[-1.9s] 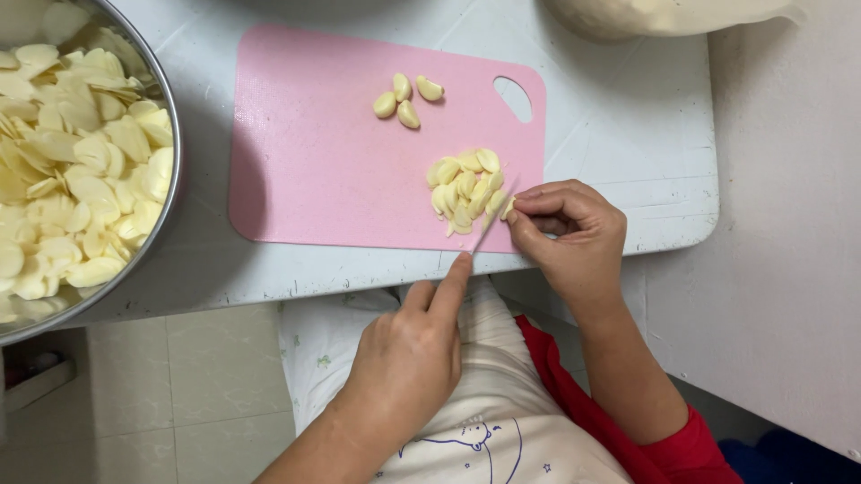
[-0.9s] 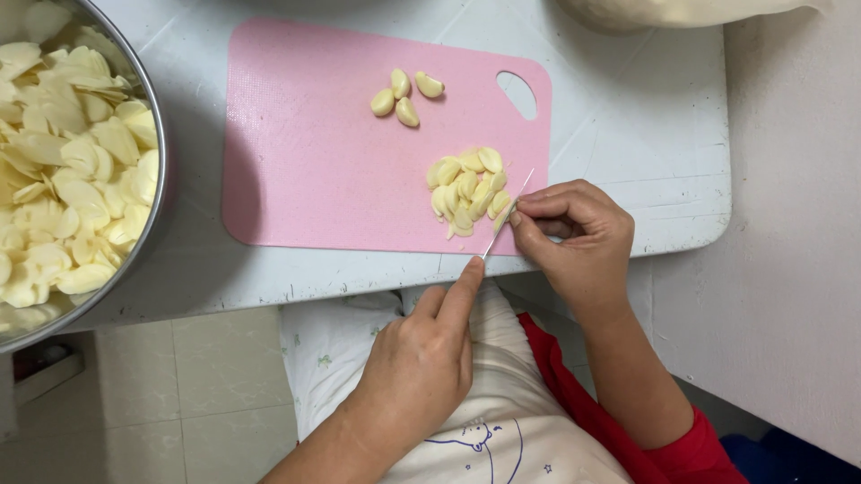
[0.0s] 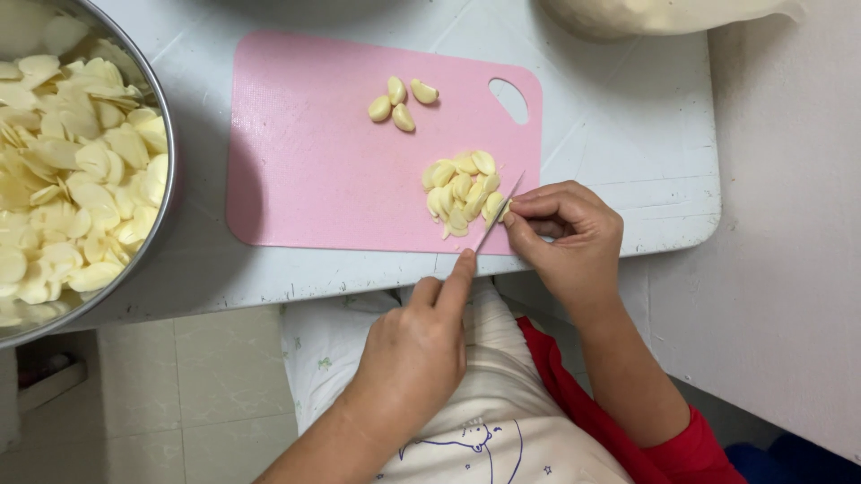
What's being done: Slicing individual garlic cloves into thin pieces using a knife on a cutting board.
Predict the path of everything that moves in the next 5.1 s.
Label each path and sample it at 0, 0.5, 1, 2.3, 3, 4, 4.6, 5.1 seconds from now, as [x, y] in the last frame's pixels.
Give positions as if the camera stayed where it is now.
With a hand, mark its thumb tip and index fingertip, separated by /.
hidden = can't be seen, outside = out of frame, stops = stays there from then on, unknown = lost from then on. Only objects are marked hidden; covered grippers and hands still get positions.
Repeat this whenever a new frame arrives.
small paring knife: [488, 231] [485, 247] [484, 249] [483, 253] [490, 241] [486, 240] [477, 247] [478, 267]
partly sliced garlic clove: [506, 210] [505, 210] [505, 210] [505, 211] [507, 210] [503, 212] [551, 184] hidden
left hand: [445, 326]/[466, 253] [447, 338]/[464, 265] [445, 341]/[464, 271] [446, 343]/[463, 272] [450, 335]/[471, 262] [449, 335]/[468, 260] [448, 307]/[458, 252] [443, 321]/[460, 265]
right hand: [506, 215]/[513, 210] [507, 215]/[514, 211] [509, 214]/[514, 211] [509, 215]/[514, 215] [512, 214]/[516, 211] [496, 219]/[510, 210] [570, 186]/[582, 167] [510, 35]/outside

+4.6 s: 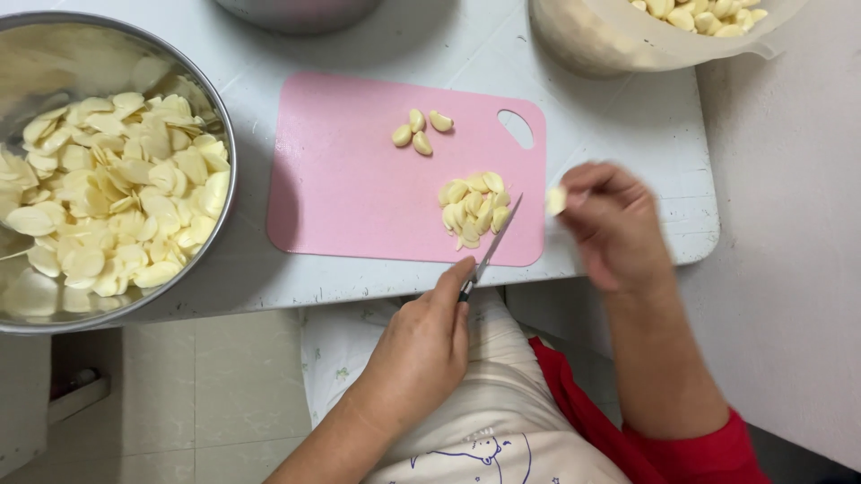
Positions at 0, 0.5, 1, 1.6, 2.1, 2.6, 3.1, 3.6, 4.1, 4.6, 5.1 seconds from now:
small paring knife: [487, 257] [488, 274] [486, 275] [489, 255] [488, 258] [494, 264] [501, 252] [499, 257] [498, 260] [493, 245] [494, 264]
peeled garlic clove: [441, 121] [441, 121] [458, 129] [517, 223] stops
left hand: [461, 311]/[470, 262] [456, 323]/[472, 273] [454, 328]/[464, 275] [457, 325]/[469, 276] [456, 336]/[470, 278] [451, 343]/[473, 284] [465, 330]/[484, 268] [462, 339]/[480, 276] [460, 340]/[479, 278] [461, 326]/[478, 265] [454, 346]/[474, 283]
right hand: [571, 202]/[582, 184] [514, 73]/[504, 43] [462, 133]/[452, 120] [525, 220]/[524, 211] [518, 232]/[524, 220] stops

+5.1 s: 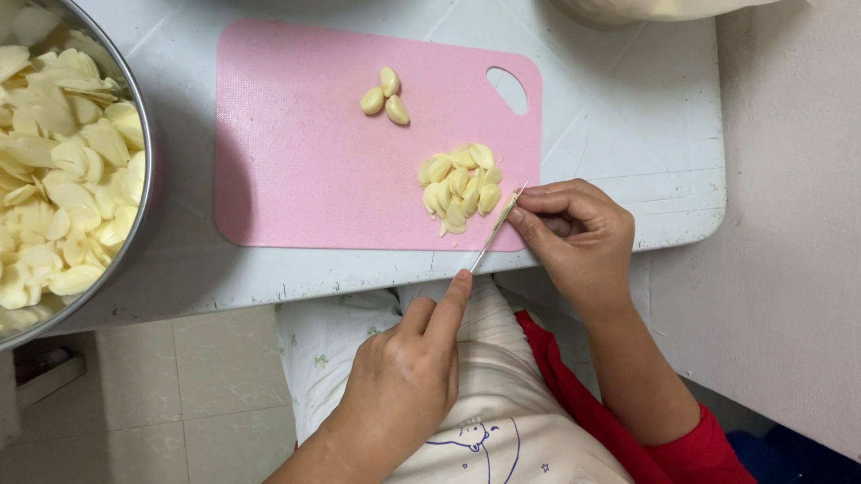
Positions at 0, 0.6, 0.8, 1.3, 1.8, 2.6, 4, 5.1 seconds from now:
small paring knife: [483, 251] [486, 247] [486, 246] [494, 228] [485, 241] [490, 238] [484, 250] [482, 248]
left hand: [439, 342]/[461, 274] [442, 335]/[464, 269] [442, 333]/[465, 267] [452, 326]/[473, 250] [446, 329]/[465, 261] [450, 328]/[471, 259] [444, 340]/[464, 273] [449, 327]/[460, 269]

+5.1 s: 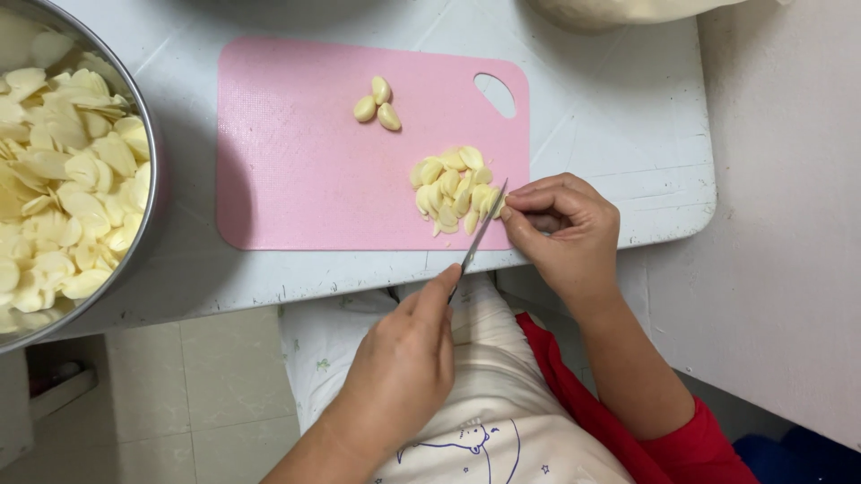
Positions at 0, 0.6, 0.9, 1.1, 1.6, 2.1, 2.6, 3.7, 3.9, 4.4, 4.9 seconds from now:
small paring knife: [474, 246] [477, 252] [483, 244] [488, 236] [490, 228] [475, 253] [479, 247] [485, 234] [475, 235] [466, 260] [472, 275]
left hand: [444, 323]/[453, 267] [445, 345]/[459, 277] [452, 336]/[465, 268] [453, 333]/[471, 259] [451, 320]/[472, 248] [441, 344]/[455, 275] [443, 337]/[459, 270] [452, 324]/[464, 256] [443, 313]/[458, 253] [431, 305]/[455, 277] [441, 319]/[465, 287]
right hand: [503, 209]/[509, 204] [503, 208]/[509, 203] [505, 208]/[509, 205] [505, 208]/[510, 204] [503, 208]/[509, 204] [505, 207]/[510, 206] [504, 209]/[509, 206] [492, 214]/[501, 209] [498, 216]/[505, 208] outside [378, 94]/[372, 95]

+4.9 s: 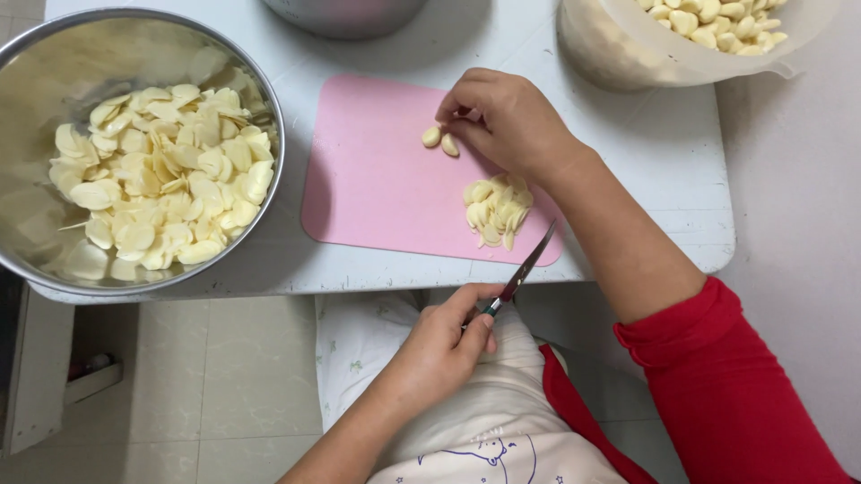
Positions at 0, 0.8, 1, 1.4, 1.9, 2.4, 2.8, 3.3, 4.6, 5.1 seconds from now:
small paring knife: [514, 282] [513, 254] [511, 255] [516, 256] [520, 260] [520, 262] [527, 245] [523, 259] [521, 261] [528, 246]
peeled garlic clove: [443, 122] [541, 225] stops
left hand: [484, 318]/[506, 294] [491, 308]/[499, 267] [489, 311]/[497, 271] [491, 314]/[500, 272] [488, 333]/[500, 278] [483, 340]/[503, 278] [493, 321]/[509, 260] [485, 339]/[504, 277] [483, 341]/[502, 278] [489, 325]/[509, 263]
right hand: [448, 124]/[444, 124] [549, 227]/[549, 216] [545, 231]/[546, 217] [544, 232]/[551, 221] stops

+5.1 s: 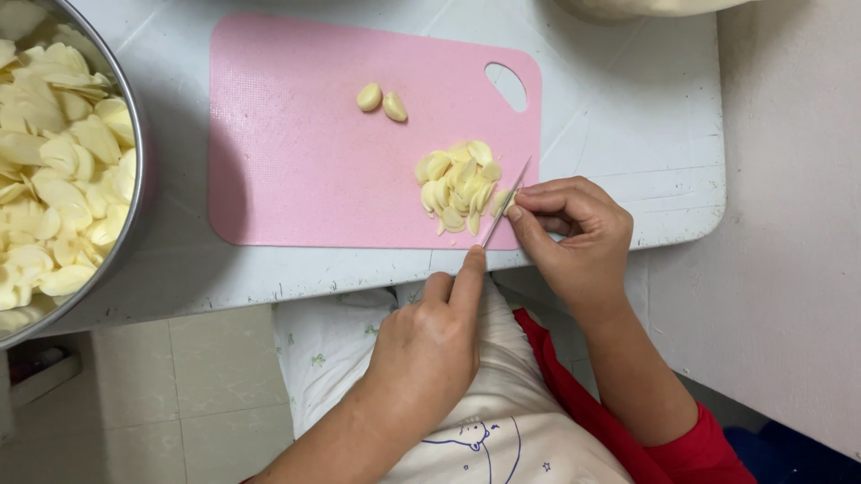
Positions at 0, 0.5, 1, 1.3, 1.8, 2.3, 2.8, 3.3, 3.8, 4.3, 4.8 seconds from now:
small paring knife: [494, 227] [492, 238] [490, 242] [496, 226] [494, 237] [489, 243] [498, 226] [489, 230] [487, 248] [492, 242] [500, 226]
left hand: [453, 321]/[473, 249] [453, 329]/[471, 259] [448, 335]/[470, 263] [453, 318]/[476, 246] [454, 329]/[473, 259] [451, 336]/[469, 264] [453, 319]/[477, 249] [452, 324]/[470, 254] [453, 343]/[467, 271] [452, 341]/[472, 267] [454, 323]/[481, 249]

